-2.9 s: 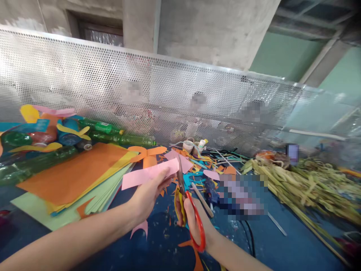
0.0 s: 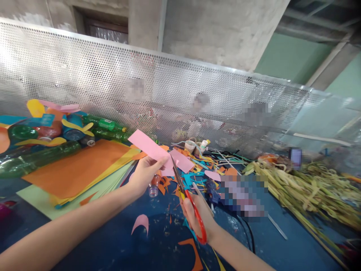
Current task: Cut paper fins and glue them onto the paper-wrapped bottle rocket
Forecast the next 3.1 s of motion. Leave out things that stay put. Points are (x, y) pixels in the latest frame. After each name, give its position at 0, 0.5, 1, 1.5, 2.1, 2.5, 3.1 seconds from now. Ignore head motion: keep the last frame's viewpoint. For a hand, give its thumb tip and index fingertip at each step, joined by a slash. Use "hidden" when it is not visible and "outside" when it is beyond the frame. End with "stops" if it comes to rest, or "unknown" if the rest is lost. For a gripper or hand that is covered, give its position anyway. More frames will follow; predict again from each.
pink paper strip: (149, 147) (152, 148) (155, 145) (160, 149) (162, 150) stops
left hand: (169, 158)/(170, 162) (167, 156)/(169, 157) (167, 158)/(169, 156) (170, 161)/(169, 160) (171, 164)/(171, 163) (172, 166)/(172, 161) (175, 168)/(174, 161)

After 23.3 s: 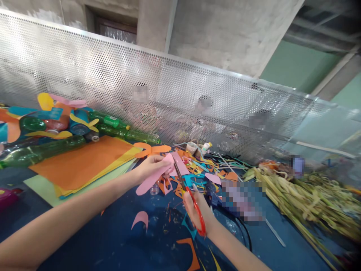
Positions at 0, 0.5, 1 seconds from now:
pink paper strip: (155, 177) (164, 167) (154, 166)
left hand: (171, 163)/(170, 170) (173, 163)/(178, 164) (172, 163)/(174, 169)

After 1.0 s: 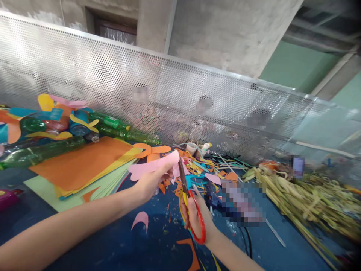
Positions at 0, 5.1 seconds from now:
pink paper strip: (154, 166) (159, 151)

